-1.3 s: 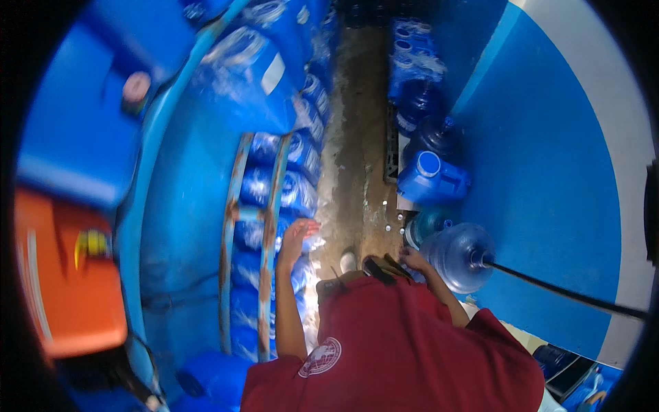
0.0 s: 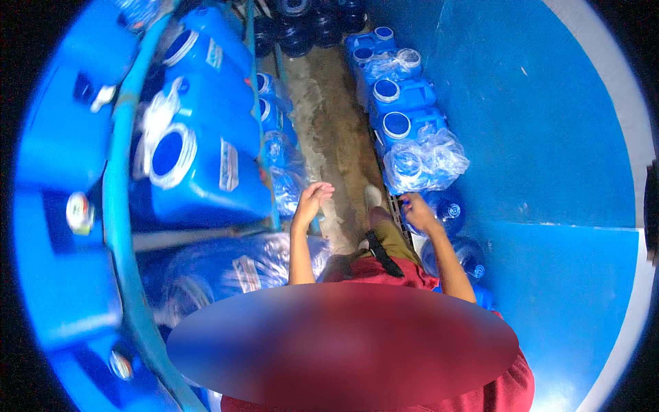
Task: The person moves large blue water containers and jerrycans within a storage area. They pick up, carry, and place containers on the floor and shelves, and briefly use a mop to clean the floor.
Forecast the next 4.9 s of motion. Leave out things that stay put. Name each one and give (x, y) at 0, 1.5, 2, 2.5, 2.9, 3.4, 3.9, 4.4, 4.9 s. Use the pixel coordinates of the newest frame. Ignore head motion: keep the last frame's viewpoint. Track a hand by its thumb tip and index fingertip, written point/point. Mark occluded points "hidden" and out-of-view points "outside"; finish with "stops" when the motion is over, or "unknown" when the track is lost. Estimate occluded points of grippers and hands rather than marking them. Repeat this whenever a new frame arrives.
blue jerrycan with white-rimmed cap: (411, 128) (350, 109) (348, 104) (360, 70) (425, 32) (504, 93) (547, 217) (503, 356) (499, 374)
plastic-wrapped blue jerrycan: (423, 164) (432, 148) (445, 124) (453, 161) (473, 175) (502, 207) (449, 323) (420, 390) (427, 410)
left hand: (326, 187)/(331, 186) (354, 130)/(350, 129) (338, 127)/(338, 125) (335, 80)/(344, 82) (407, 33)/(404, 25) (466, 99)/(499, 93) (499, 210)/(530, 225) (477, 340)/(488, 360) (481, 377)/(480, 368)
right hand: (407, 208)/(403, 198) (439, 169)/(440, 171) (446, 164)/(467, 171) (446, 188)/(451, 198) (457, 206)/(465, 214) (476, 226)/(479, 243) (426, 322)/(425, 338) (421, 372)/(418, 376) (424, 408)/(411, 406)

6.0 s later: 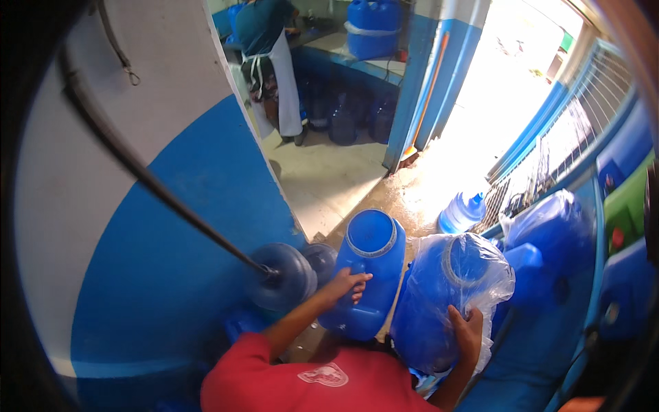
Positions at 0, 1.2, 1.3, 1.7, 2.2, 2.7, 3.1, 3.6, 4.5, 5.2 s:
blue jerrycan with white-rimmed cap: (364, 274) (308, 139) (300, 133) (269, 111) (227, 85) (213, 83) (205, 82) (195, 72) (179, 76) (160, 80)
plastic-wrapped blue jerrycan: (449, 299) (344, 105) (329, 96) (268, 61) (225, 55) (211, 58) (213, 60) (208, 58) (193, 52) (170, 62)
left hand: (372, 276)/(363, 283) (319, 133)/(319, 141) (311, 129)/(311, 136) (279, 103)/(280, 107) (237, 80)/(237, 83) (221, 78)/(222, 81) (213, 77)/(213, 79) (201, 71)/(200, 72) (182, 74)/(181, 75) (164, 78)/(163, 79)
right hand: (448, 307)/(455, 315) (352, 103)/(353, 103) (334, 91)/(336, 92) (272, 48)/(275, 51) (220, 46)/(227, 45) (205, 47)/(215, 43) (210, 49)/(219, 46) (209, 54)/(210, 54) (194, 47)/(196, 49) (170, 58)/(171, 59)

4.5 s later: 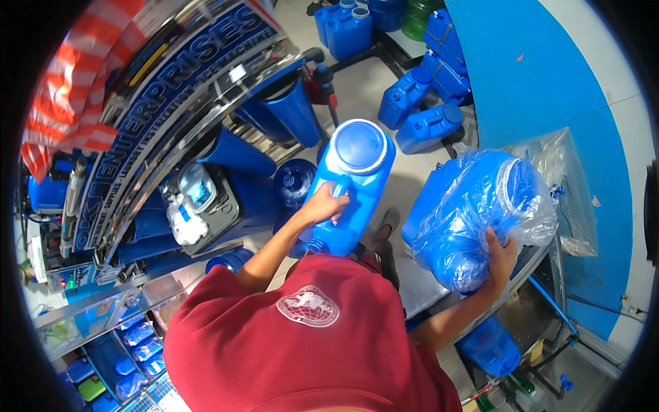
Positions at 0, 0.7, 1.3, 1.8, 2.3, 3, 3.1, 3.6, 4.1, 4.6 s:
blue jerrycan with white-rimmed cap: (348, 187) (391, 99) (350, 26) (325, 15) (292, 11) outside outside outside (312, 2) (318, 7)
plastic-wrapped blue jerrycan: (477, 218) (501, 115) (478, 56) (452, 28) outside outside outside outside (333, 3) (332, 7)
left hand: (351, 200)/(346, 198) (394, 113)/(388, 113) (357, 37)/(355, 37) (317, 23)/(315, 24) (287, 15)/(284, 21) outside outside outside (311, 1)/(305, 5) (316, 5)/(311, 9)
right hand: (491, 228)/(494, 226) (514, 114)/(515, 115) (491, 54)/(492, 58) (460, 33)/(460, 33) outside outside outside outside (329, 8)/(332, 13) (321, 13)/(326, 18)

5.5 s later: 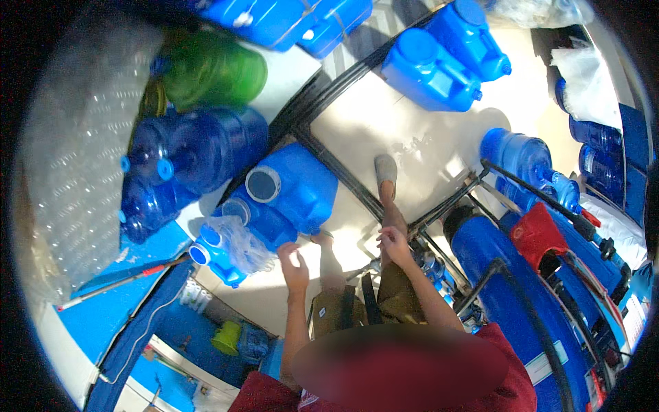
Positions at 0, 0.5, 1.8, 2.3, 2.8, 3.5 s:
left hand: (296, 254)/(293, 249) (317, 200)/(323, 199) unknown
right hand: (382, 235)/(379, 231) (476, 201)/(471, 202) (577, 185)/(569, 183) (581, 263)/(578, 260) (596, 254)/(588, 244) (574, 283)/(570, 274)

